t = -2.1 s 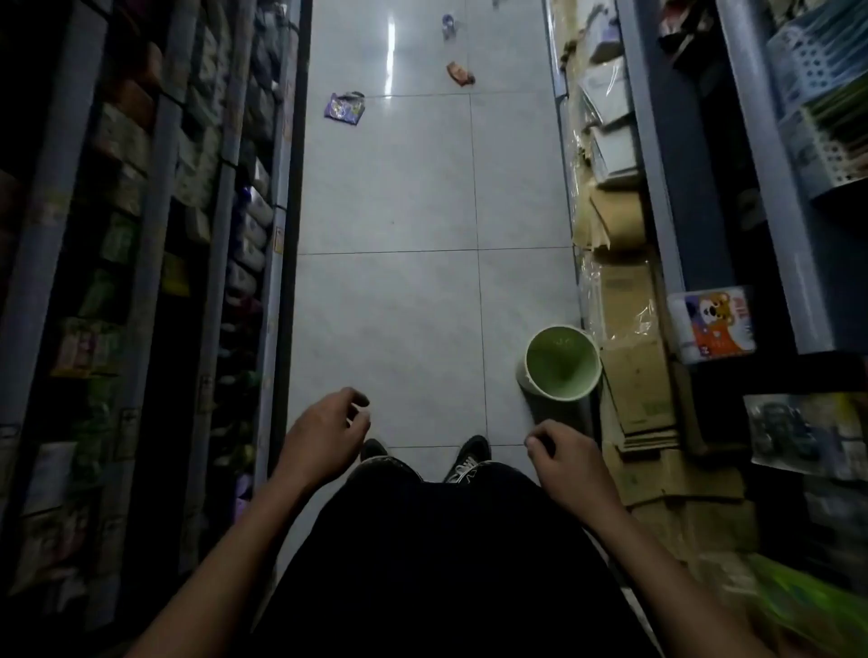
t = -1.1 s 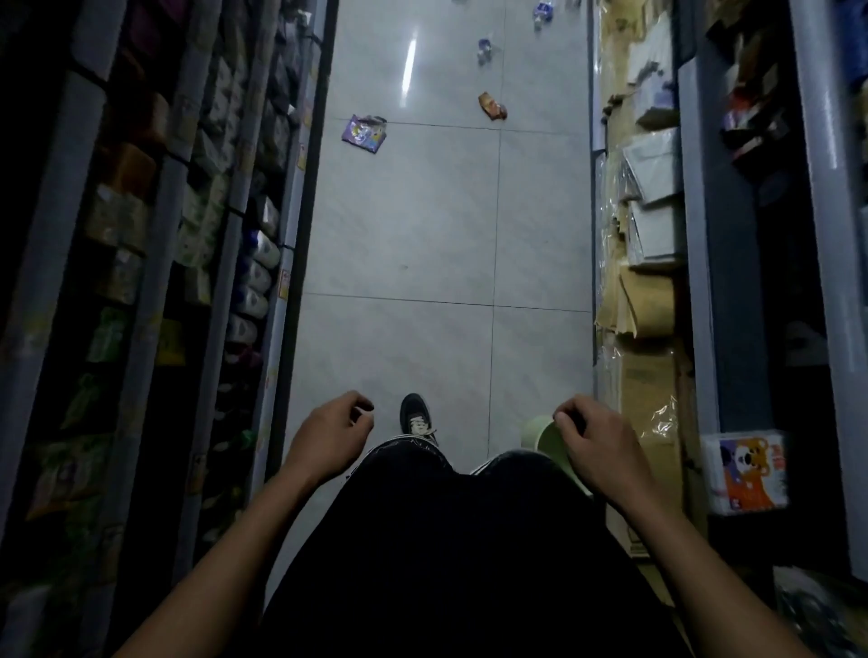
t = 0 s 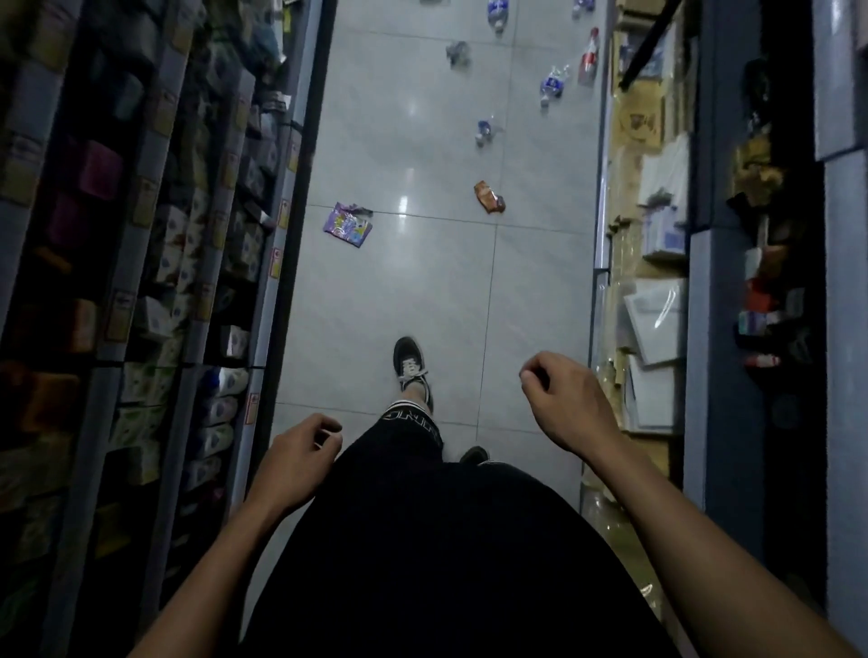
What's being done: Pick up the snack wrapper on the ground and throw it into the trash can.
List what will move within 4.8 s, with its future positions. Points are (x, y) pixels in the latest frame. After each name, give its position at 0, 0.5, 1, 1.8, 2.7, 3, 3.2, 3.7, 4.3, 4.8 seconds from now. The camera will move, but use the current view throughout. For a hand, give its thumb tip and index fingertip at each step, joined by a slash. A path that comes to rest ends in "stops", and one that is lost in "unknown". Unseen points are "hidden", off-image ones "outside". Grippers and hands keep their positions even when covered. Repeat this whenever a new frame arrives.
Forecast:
orange snack wrapper: (488, 197) (488, 197) (488, 197) (488, 197) (473, 195) (437, 199) (416, 207) (421, 196) (443, 99) outside
purple snack wrapper: (349, 224) (349, 224) (349, 224) (349, 224) (349, 224) (349, 224) (346, 221) (376, 220) (397, 113) outside
left hand: (336, 427)/(341, 423) (345, 181)/(351, 181) (400, 77)/(401, 83) (438, 104)/(438, 108) (432, 201)/(433, 201) (388, 214)/(384, 213) (364, 221)/(342, 223) (372, 219)/(369, 223) (399, 101)/(393, 115) outside
right hand: (526, 369)/(523, 379) (547, 250)/(543, 259) (572, 60)/(570, 72) (502, 122)/(502, 124) (469, 205)/(480, 199) (436, 211)/(444, 201) (419, 217)/(422, 203) (423, 208)/(427, 189) (449, 106)/(448, 97) outside

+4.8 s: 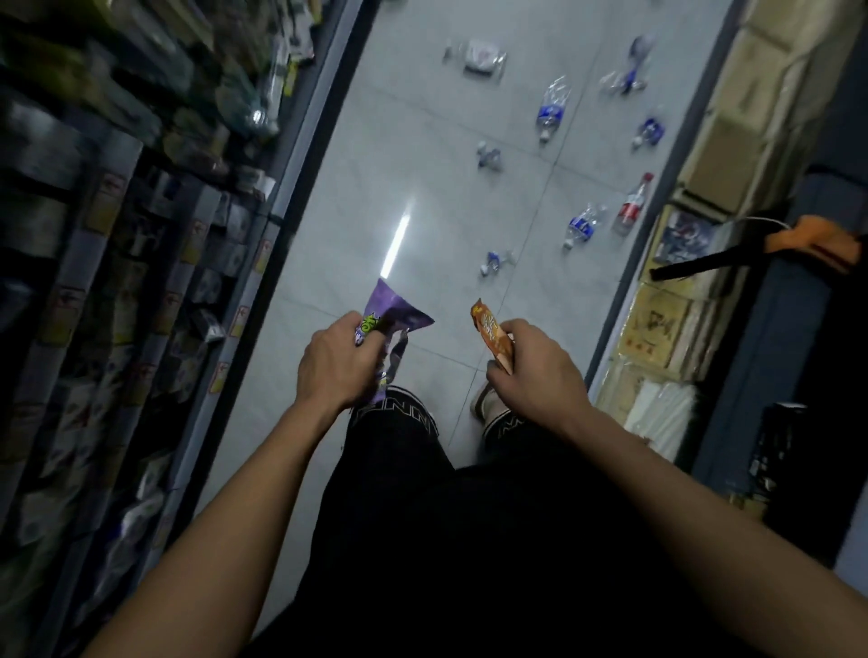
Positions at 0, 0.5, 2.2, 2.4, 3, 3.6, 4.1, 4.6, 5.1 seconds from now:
orange snack wrapper: (492, 334) (471, 508) outside outside outside outside outside hidden hidden
purple snack wrapper: (387, 323) (354, 366) outside outside outside outside outside stops
left hand: (373, 332)/(363, 344) (343, 381)/(317, 371) outside unknown
right hand: (494, 365)/(500, 338) (448, 529)/(478, 508) outside outside outside outside outside outside outside

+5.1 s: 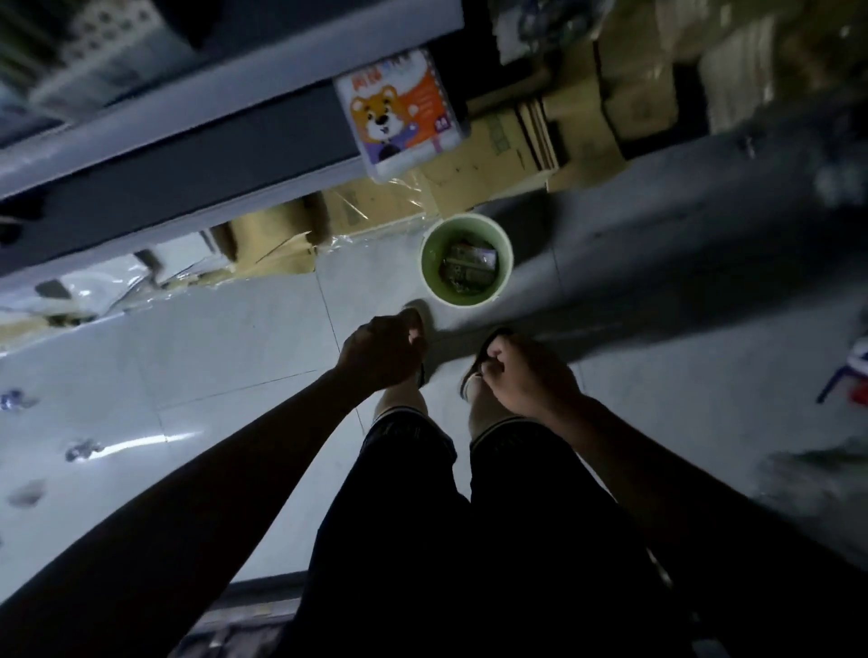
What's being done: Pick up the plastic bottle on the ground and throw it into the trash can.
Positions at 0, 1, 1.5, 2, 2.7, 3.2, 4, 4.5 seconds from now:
left hand: (421, 336)/(416, 331) outside outside outside outside outside outside outside
right hand: (486, 365)/(490, 356) (406, 576)/(410, 557) (359, 619)/(362, 587) (220, 651)/(234, 624) outside/(7, 582) outside outside outside

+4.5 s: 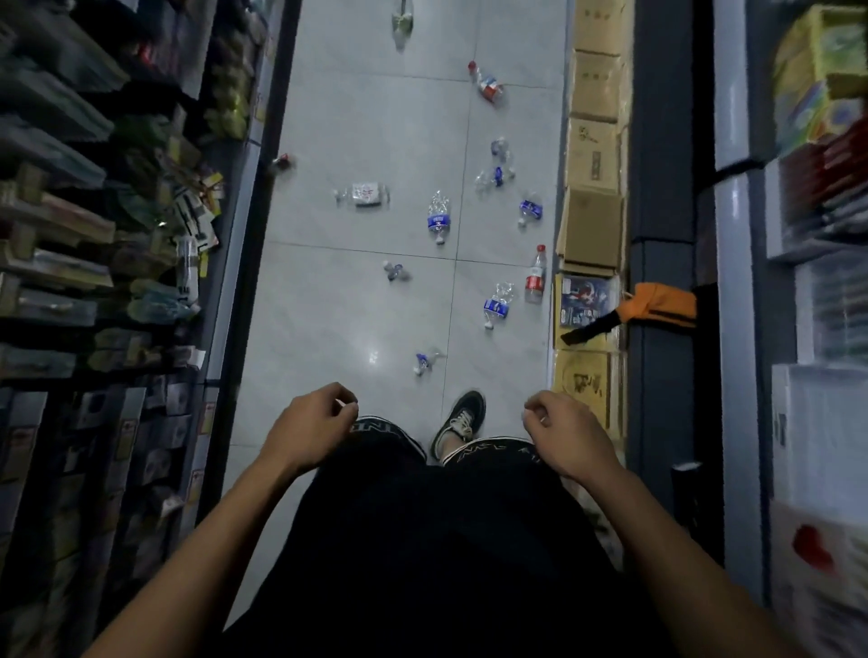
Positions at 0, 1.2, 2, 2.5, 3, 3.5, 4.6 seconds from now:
small crushed blue-label bottle: (426, 361) (430, 356) (436, 341) (403, 294) (299, 303) (356, 314) outside
dented clear blue-label bottle: (498, 305) (498, 305) (478, 307) (458, 254) (450, 296) (456, 472) outside
left hand: (353, 403)/(356, 405) (437, 354)/(428, 342) (433, 328)/(427, 323) (392, 277)/(389, 273) (277, 303)/(277, 296) (326, 318)/(328, 312) outside
right hand: (526, 408)/(525, 408) (486, 322)/(497, 310) (479, 321)/(489, 312) (467, 277)/(474, 254) (448, 332)/(467, 306) (425, 502)/(466, 488) outside

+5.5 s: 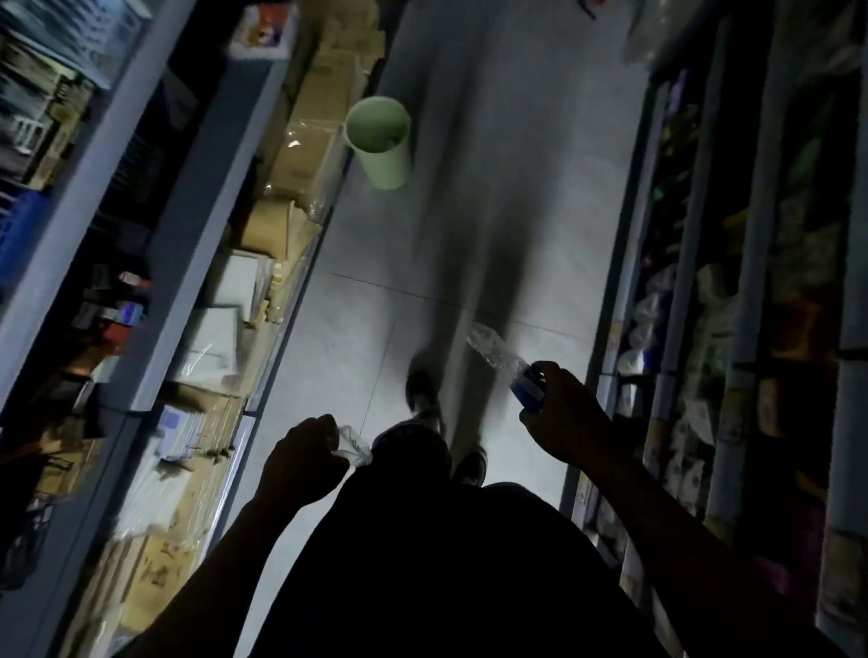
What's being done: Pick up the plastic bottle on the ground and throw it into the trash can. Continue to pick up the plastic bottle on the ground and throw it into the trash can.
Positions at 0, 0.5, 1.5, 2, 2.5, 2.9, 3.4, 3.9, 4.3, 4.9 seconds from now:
small crushed blue-label bottle: (349, 442) (370, 251) (389, 50) outside (364, 79) hidden hidden hidden hidden hidden
dented clear blue-label bottle: (511, 372) (532, 286) (511, 74) (447, 61) (408, 143) (385, 154) (385, 154) (385, 154) (385, 154) hidden
left hand: (337, 464)/(329, 448) (361, 257)/(357, 241) (399, 61)/(378, 49) outside (369, 71)/(356, 84) (374, 95)/(373, 105) (388, 12)/(388, 20) (447, 35)/(445, 53) (532, 60)/(534, 74) (509, 65)/(512, 76)
right hand: (519, 414)/(527, 377) (528, 261)/(543, 234) outside outside (389, 57)/(403, 69) (408, 77)/(418, 87) outside outside outside (396, 42)/(394, 60)

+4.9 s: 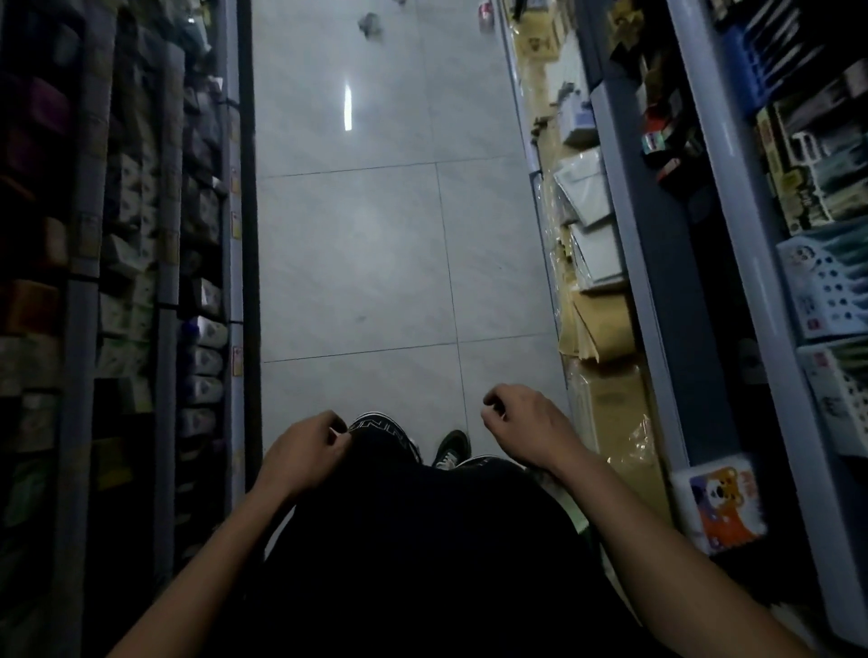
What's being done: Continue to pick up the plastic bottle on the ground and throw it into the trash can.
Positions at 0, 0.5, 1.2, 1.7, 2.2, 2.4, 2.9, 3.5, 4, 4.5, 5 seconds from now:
crumpled white-capped bottle: (369, 24) (369, 24) (369, 24) (369, 24) (369, 24) (369, 24) (369, 24) (369, 24) (369, 24) (373, 23) outside
left hand: (347, 428)/(344, 429) (308, 311)/(308, 316) (341, 61)/(341, 73) outside/(323, 4) outside outside outside outside outside (378, 18)/(368, 15) outside
right hand: (484, 400)/(485, 397) (452, 246)/(458, 250) (505, 68)/(505, 82) outside outside outside outside outside outside outside outside

